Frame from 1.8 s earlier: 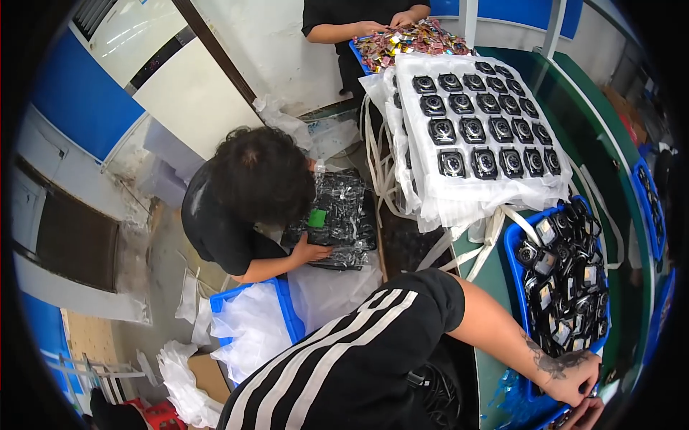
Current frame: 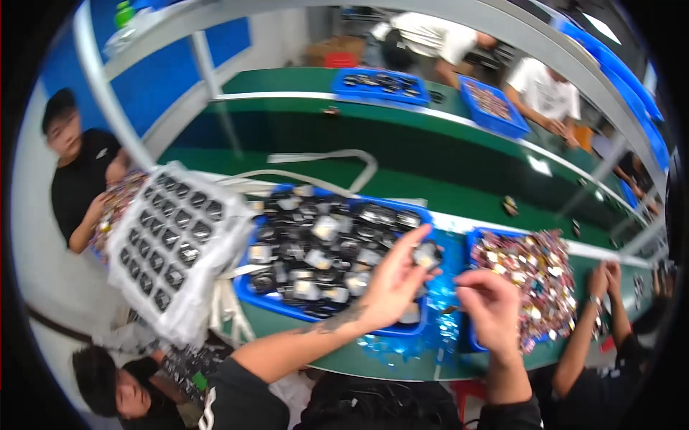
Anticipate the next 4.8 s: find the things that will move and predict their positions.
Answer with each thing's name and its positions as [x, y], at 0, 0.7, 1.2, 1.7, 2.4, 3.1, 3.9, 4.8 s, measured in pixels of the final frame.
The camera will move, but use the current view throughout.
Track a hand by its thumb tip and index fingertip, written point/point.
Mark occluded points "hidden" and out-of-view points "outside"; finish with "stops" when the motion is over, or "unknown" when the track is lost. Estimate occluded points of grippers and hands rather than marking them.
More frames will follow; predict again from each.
black watch casing: [426, 255] [432, 244] hidden hidden [440, 280] [439, 276] [444, 297] [449, 291]
small circuit board with battery: [453, 307] hidden hidden hidden [442, 289] [438, 303] [436, 293] [460, 279]
left hand: [429, 270]/[431, 229] [443, 253]/[442, 235] [454, 260]/[457, 267] [464, 291]/[464, 282] [436, 295]/[444, 268] [434, 287]/[442, 258] [440, 307]/[446, 300] [445, 301]/[456, 269]
right hand: [469, 291]/[469, 283] [455, 308]/[452, 299] unknown

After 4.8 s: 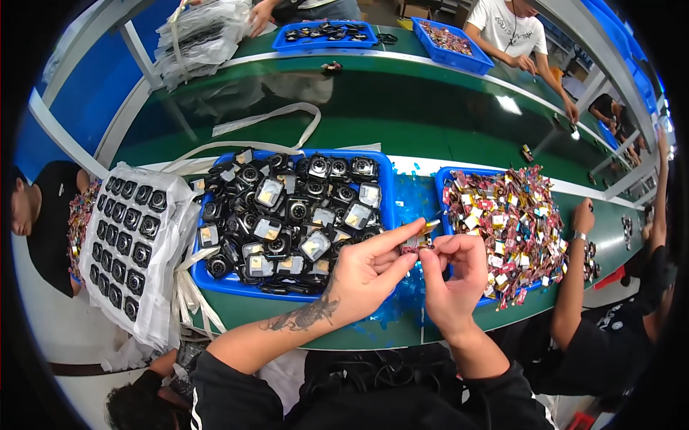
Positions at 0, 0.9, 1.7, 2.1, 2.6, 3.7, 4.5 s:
black watch casing: [415, 245] [407, 124] [410, 131] stops
small circuit board with battery: [426, 229] [400, 116] [410, 123] stops
black watch casing: hidden hidden hidden hidden [350, 238] [349, 225] [385, 235]
small circuit board with battery: hidden hidden hidden hidden hidden [540, 241] [475, 249]
right hand: [420, 253]/[440, 246] [402, 130]/[407, 110] [458, 230]/[449, 209] [366, 260]/[367, 239] [389, 274]/[386, 258] [536, 246]/[542, 242] [490, 240]/[479, 235]

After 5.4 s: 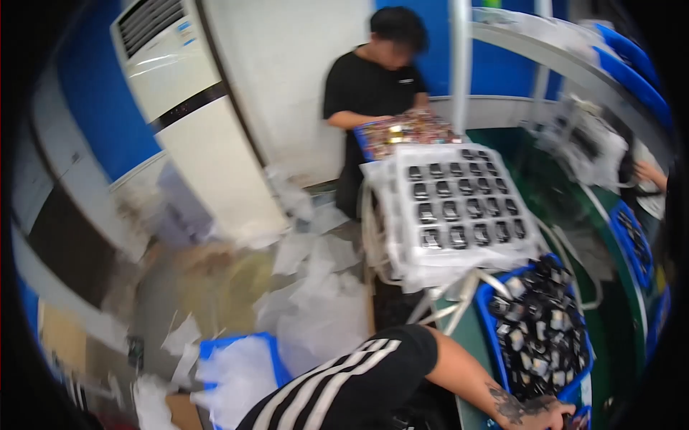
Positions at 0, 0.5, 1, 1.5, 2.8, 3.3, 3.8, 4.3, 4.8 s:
black watch casing: [558, 403] [545, 406] [561, 407] [578, 408] [580, 410] [585, 404] [573, 411] stops
small circuit board with battery: [565, 429] [550, 423] [562, 425] [576, 425] [576, 416] [575, 419] [572, 423] [567, 417] [570, 414]
left hand: outside [513, 429]/[525, 424] [560, 418]/[558, 416] [546, 426]/[543, 429] [542, 411]/[562, 401] [547, 411]/[564, 408] [538, 421]/[548, 421] [537, 423]/[563, 411] [546, 416]/[571, 399]
right hand: outside outside [568, 426]/[570, 419] outside/[559, 421] [554, 416]/[559, 421] [543, 428]/[554, 422] outside [549, 424]/[558, 427] [547, 421]/[571, 416]

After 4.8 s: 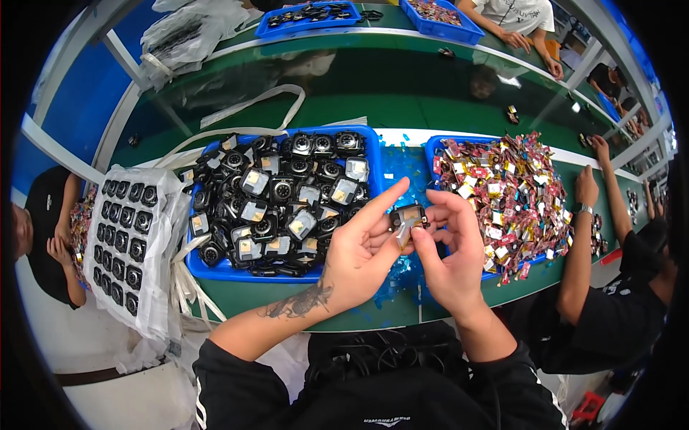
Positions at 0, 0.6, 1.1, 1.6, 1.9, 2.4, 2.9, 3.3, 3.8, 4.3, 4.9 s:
black watch casing: [408, 218] [405, 95] [442, 103] stops
small circuit board with battery: [404, 231] [396, 86] [436, 94] stops
black watch casing: hidden hidden [350, 191] [343, 191] [350, 209] [347, 234] [367, 205] [370, 211] [372, 213] [374, 216] [369, 213]
small circuit board with battery: hidden hidden hidden hidden [474, 138] [443, 176] [407, 217] [404, 223] [409, 220] [408, 226] [404, 219]
left hand: [402, 235]/[406, 187] [312, 233]/[302, 201] [351, 182]/[359, 179] [354, 199]/[355, 172] [352, 198]/[362, 191] [375, 247]/[376, 232] [393, 224]/[398, 220] [399, 236]/[402, 228] [399, 234]/[403, 227] [401, 242]/[403, 233] [396, 232]/[400, 227]
right hand: [417, 229]/[436, 194] [396, 103]/[409, 95] [439, 162]/[441, 149] [422, 171]/[419, 164] [485, 147]/[485, 140] [390, 235]/[394, 227] [419, 216]/[423, 208] [409, 221]/[413, 208] [420, 216]/[427, 214] [425, 214]/[427, 195] [434, 227]/[431, 216]

